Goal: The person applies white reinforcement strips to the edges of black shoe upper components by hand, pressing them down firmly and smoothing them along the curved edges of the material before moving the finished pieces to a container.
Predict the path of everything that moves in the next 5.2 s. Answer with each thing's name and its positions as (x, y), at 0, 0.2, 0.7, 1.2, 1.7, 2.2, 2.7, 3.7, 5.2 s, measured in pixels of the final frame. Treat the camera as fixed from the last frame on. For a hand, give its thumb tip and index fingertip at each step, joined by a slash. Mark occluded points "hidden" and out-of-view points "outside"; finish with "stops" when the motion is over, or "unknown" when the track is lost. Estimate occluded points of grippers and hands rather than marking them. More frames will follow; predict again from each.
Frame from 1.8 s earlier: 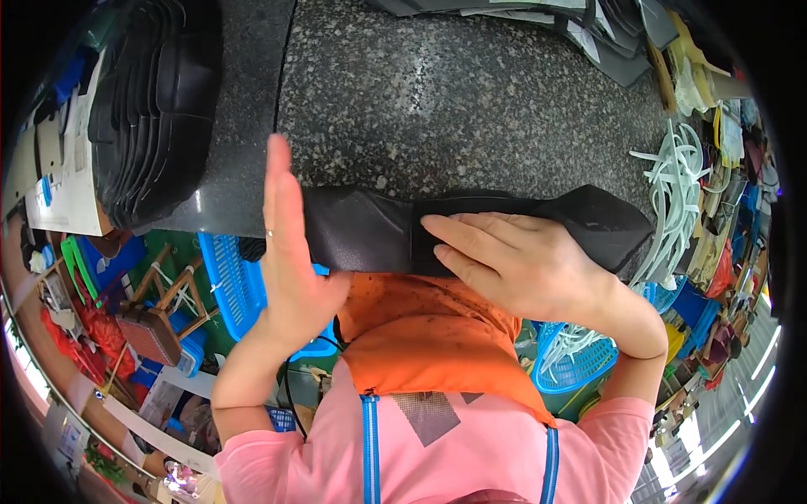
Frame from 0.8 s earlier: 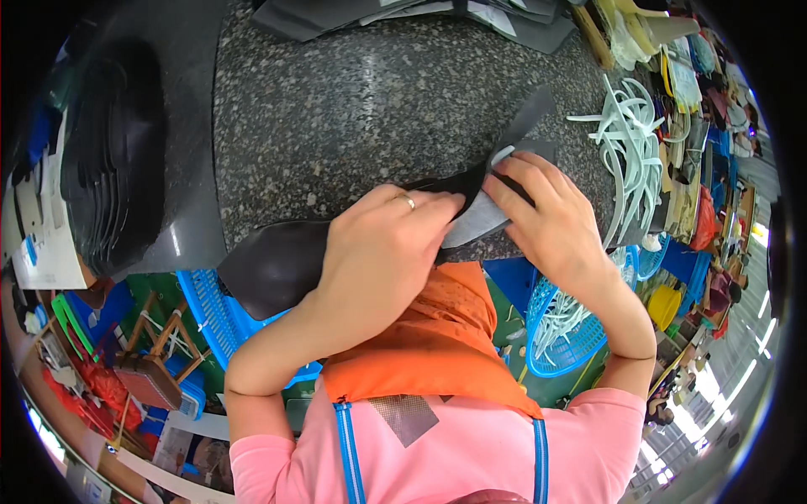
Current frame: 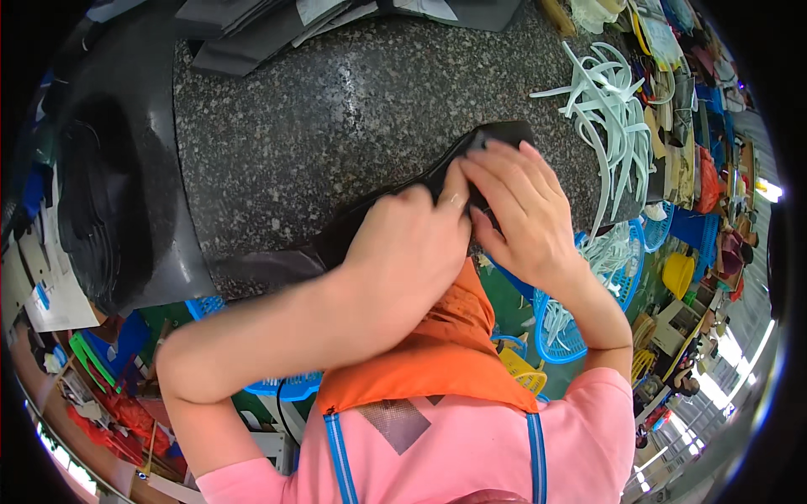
black shoe upper with grey lining: (385, 199) (381, 207) (375, 215) (394, 227) (231, 204) (66, 207) (81, 214) stops
black shoe upper with grey lining: hidden hidden hidden hidden hidden outside outside (347, 207) (357, 208)
white reinforcement strip: hidden hidden hidden hidden hidden (607, 108) (539, 199) (380, 314) (363, 223)
left hand: (415, 242)/(426, 217) (389, 263)/(402, 231) (377, 277)/(384, 247) (371, 278)/(382, 253) (272, 280)/(155, 184) (124, 194)/(102, 153) outside (387, 317)/(366, 286) (402, 274)/(397, 231)
right hand: (489, 198)/(486, 154) (449, 254)/(450, 193) (408, 244)/(413, 238) (448, 276)/(440, 255) (422, 219)/(427, 208) (611, 121)/(610, 116) (524, 195)/(528, 192) (390, 302)/(398, 290) (433, 206)/(454, 198)

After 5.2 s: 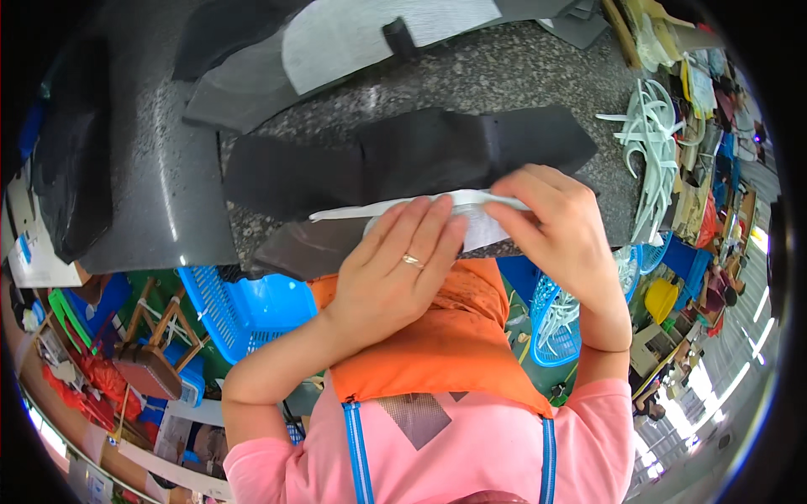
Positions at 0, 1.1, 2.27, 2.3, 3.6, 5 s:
black shoe upper with grey lining: (410, 183) (389, 219) (453, 195) (456, 188) (452, 203) (443, 207)
white reinforcement strip: (429, 200) (555, 184) (536, 166) (538, 161) hidden hidden
left hand: (441, 259)/(453, 214) (360, 253)/(362, 233) (429, 250)/(453, 206) (439, 242)/(462, 200) (417, 238)/(432, 206) (426, 263)/(447, 227)
right hand: (495, 197)/(513, 193) (422, 246)/(402, 221) (537, 235)/(534, 190) (536, 228)/(532, 183) (504, 228)/(517, 179) (503, 278)/(502, 258)

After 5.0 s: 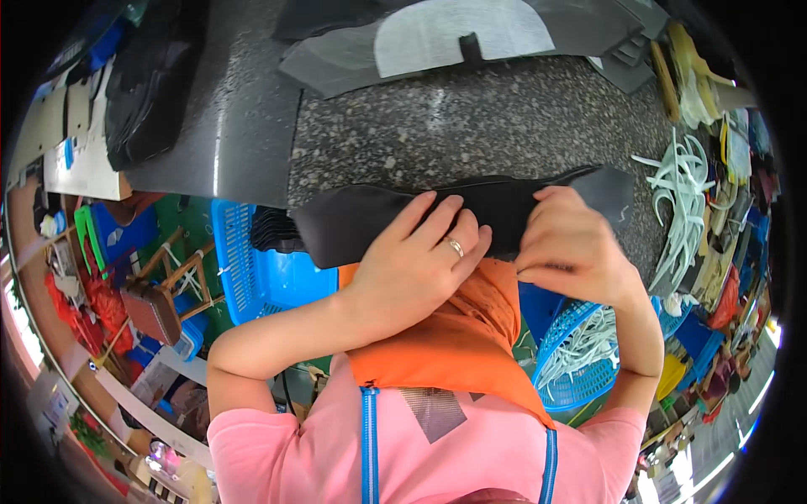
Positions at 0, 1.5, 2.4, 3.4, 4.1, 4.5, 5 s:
black shoe upper with grey lining: (479, 214) (185, 72) stops
black shoe upper with grey lining: (454, 25) (501, 4) (445, 182) (454, 181) (437, 185) (436, 222) (432, 219)
white reinforcement strip: hidden (672, 167) (435, 208) (464, 191) (419, 196) (563, 210) (563, 210)
left hand: (452, 262)/(479, 233) (487, 97)/(526, 65) (352, 192)/(346, 167) (453, 252)/(465, 222) (386, 232)/(400, 214) (380, 244)/(374, 218) (328, 256)/(327, 194)
right hand: (521, 290)/(523, 269) (667, 162)/(667, 157) (474, 216)/(493, 218) (567, 191)/(594, 193) (450, 180)/(457, 127) (437, 276)/(426, 255) (444, 272)/(437, 251)

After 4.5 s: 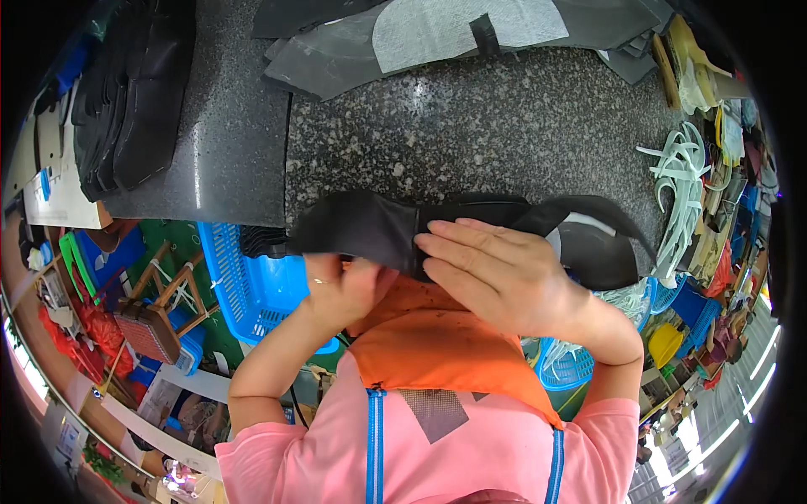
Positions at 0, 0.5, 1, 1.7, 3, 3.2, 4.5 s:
black shoe upper with grey lining: (448, 227) (442, 223) (488, 202) (488, 198) (495, 210) (494, 214) (160, 78)
white reinforcement strip: (586, 222) (586, 222) (583, 181) hidden hidden hidden hidden
black shoe upper with grey lining: (460, 23) (460, 23) (460, 23) (460, 23) (460, 23) (460, 23) outside
left hand: (386, 249)/(379, 225) (332, 267)/(327, 204) (479, 246)/(496, 215) (497, 251)/(513, 228) (444, 254)/(475, 234) (450, 256)/(476, 235) (461, 37)/outside
right hand: (452, 283)/(441, 262) (457, 276)/(449, 256) (561, 244)/(552, 204) (573, 209)/(584, 177) (506, 253)/(505, 244) (502, 255)/(502, 243) (675, 162)/(677, 153)

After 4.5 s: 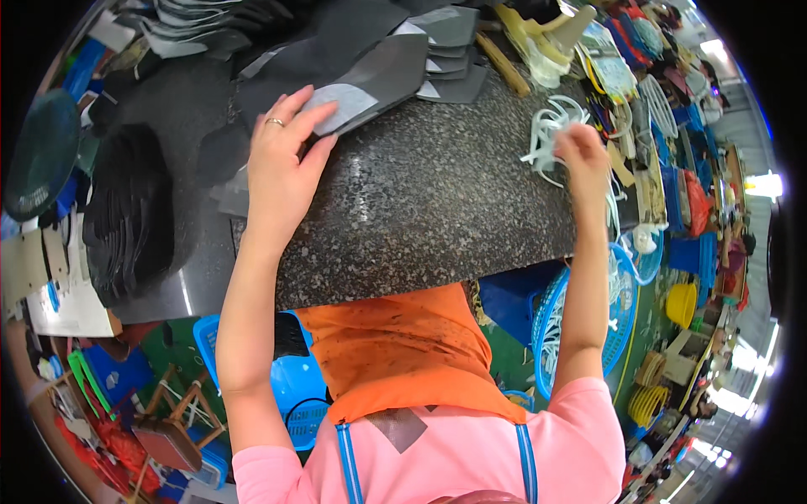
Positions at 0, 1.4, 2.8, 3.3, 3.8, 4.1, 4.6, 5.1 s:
black shoe upper with grey lining: (325, 91) (363, 256) (373, 279) (369, 283) (390, 263) (395, 263) (379, 263) (395, 257)
white reinforcement strip: (561, 132) (350, 262) (441, 261) (441, 261) (457, 223) hidden hidden hidden
left hand: (320, 146)/(325, 99) (340, 312)/(331, 276) (338, 316)/(341, 302) (301, 332)/(303, 295) (390, 302)/(387, 262) (407, 294)/(419, 265) (418, 285)/(436, 257) (391, 295)/(401, 267)
right hand: (555, 136)/(555, 127) (394, 262)/(413, 257) (377, 311)/(359, 296) (390, 321)/(376, 305) (477, 272)/(452, 234) (474, 275)/(464, 240) (482, 234)/(483, 207) (435, 296)/(428, 261)

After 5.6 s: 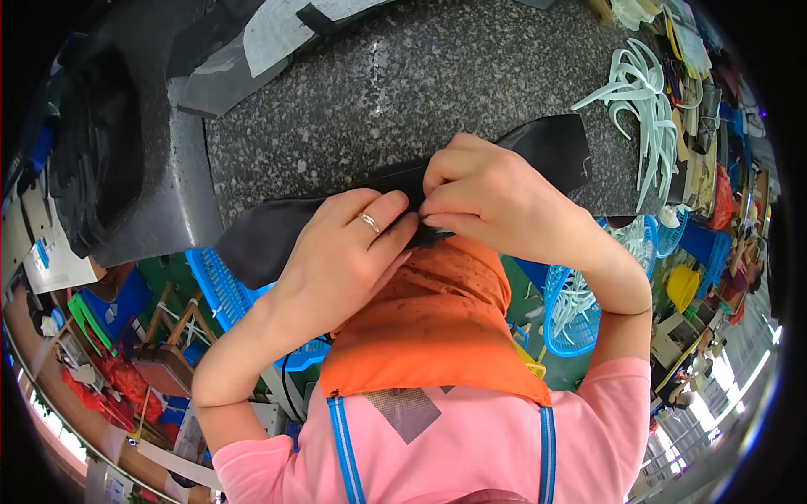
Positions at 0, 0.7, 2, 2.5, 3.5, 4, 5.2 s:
black shoe upper with grey lining: (414, 189) (394, 216) (433, 196) (445, 196) (422, 198) (357, 173) (78, 156)
black shoe upper with grey lining: (296, 19) (296, 19) (296, 19) (296, 19) (296, 19) (296, 19) outside
left hand: (395, 251)/(413, 223) (484, 195)/(491, 175) (502, 193)/(510, 176) (420, 247)/(436, 209) (393, 239)/(418, 217) (395, 225)/(381, 153) (354, 27)/outside
right hand: (444, 226)/(436, 212) (520, 222)/(515, 198) (532, 163)/(543, 157) (498, 222)/(494, 188) (453, 241)/(444, 210) (443, 185)/(429, 182) (583, 103)/(578, 88)

